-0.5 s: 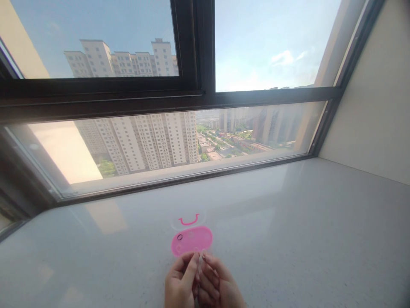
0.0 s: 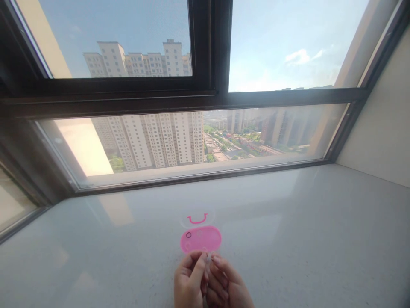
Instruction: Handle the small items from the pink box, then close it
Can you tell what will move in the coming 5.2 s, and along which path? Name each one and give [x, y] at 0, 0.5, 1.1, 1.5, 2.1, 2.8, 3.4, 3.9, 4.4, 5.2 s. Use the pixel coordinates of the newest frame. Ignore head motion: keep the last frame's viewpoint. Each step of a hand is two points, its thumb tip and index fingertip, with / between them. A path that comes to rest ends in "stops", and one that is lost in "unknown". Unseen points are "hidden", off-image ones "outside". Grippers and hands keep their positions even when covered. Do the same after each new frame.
right hand: [216, 258]/[217, 272] [209, 258]/[206, 264] [208, 256]/[205, 265] [207, 255]/[203, 266] [207, 259]/[204, 264] [211, 254]/[215, 271] [219, 253]/[224, 273] [219, 254]/[225, 273] [218, 254]/[224, 272] [218, 255]/[225, 278]

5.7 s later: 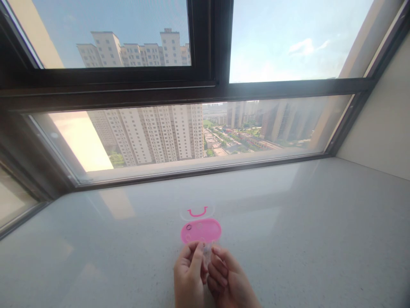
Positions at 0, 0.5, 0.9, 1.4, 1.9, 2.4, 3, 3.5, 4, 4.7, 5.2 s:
right hand: [216, 246]/[223, 267] [215, 247]/[220, 267] [217, 245]/[223, 266] [216, 245]/[222, 267] [215, 246]/[222, 268] [215, 246]/[221, 268] [210, 248]/[210, 261] [209, 249]/[212, 265] [208, 250]/[209, 263] [210, 248]/[212, 261] [211, 249]/[217, 268]

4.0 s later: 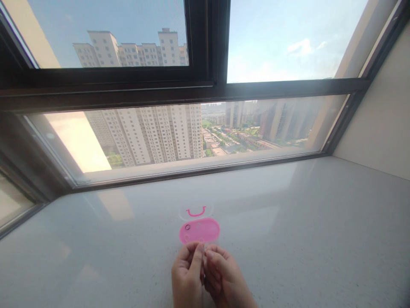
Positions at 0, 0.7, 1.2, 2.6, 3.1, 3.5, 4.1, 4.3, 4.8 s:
right hand: [207, 250]/[208, 262] [209, 248]/[210, 260] [209, 248]/[215, 267] [210, 249]/[212, 260] [209, 248]/[212, 264] [209, 249]/[212, 263] [210, 248]/[212, 261] stops

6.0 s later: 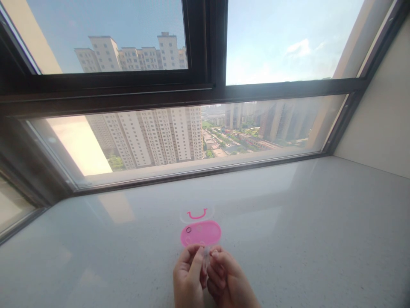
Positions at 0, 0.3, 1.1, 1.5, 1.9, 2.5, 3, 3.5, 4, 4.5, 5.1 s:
left hand: [204, 248]/[204, 253] [204, 247]/[203, 252] [205, 247]/[204, 253] [205, 247]/[204, 253] [204, 247]/[203, 252] [211, 250]/[210, 258] [213, 253]/[213, 260] stops

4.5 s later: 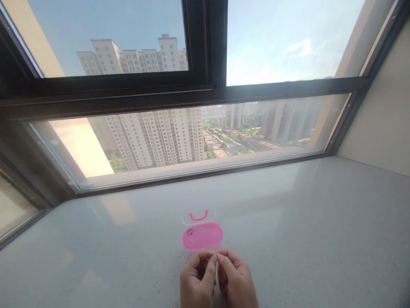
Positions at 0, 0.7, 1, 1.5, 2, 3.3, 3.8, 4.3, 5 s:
left hand: [217, 254]/[216, 262] [218, 254]/[216, 261] [211, 252]/[210, 260] [200, 250]/[202, 255] [168, 244]/[171, 247] [197, 241]/[200, 245] [198, 240]/[200, 245] [197, 243]/[200, 245] [177, 226]/[179, 221]
right hand: [214, 254]/[213, 262] [217, 250]/[216, 267] [219, 247]/[211, 262] [235, 235]/[231, 245] [239, 230]/[240, 225] [223, 218]/[219, 217] [225, 217]/[220, 218] [223, 218]/[218, 219] [220, 220]/[211, 212]

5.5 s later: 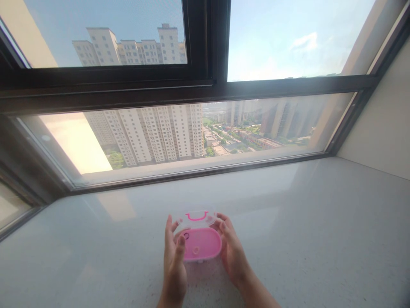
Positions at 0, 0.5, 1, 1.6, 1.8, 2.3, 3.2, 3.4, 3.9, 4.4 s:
pink plastic box with clear lid: [199, 244] [199, 243] [200, 244] [201, 246] [201, 247] [199, 245] [265, 209] [265, 210] [267, 215] [267, 215]
left hand: [178, 232]/[170, 217] [177, 237]/[182, 221] [189, 240]/[191, 231] [188, 239]/[197, 237] [188, 239]/[197, 235] [188, 240]/[196, 230] [189, 234]/[186, 227] [187, 231]/[184, 224] [196, 228]/[194, 223] [206, 265]/[207, 265]
right hand: [223, 221]/[214, 216] [225, 221]/[219, 224] [210, 237]/[213, 228] [195, 270]/[199, 228] [196, 271]/[199, 229] [199, 261]/[197, 230] [260, 212]/[282, 200] [258, 208]/[301, 202] [214, 234]/[226, 251] [210, 247]/[227, 264]

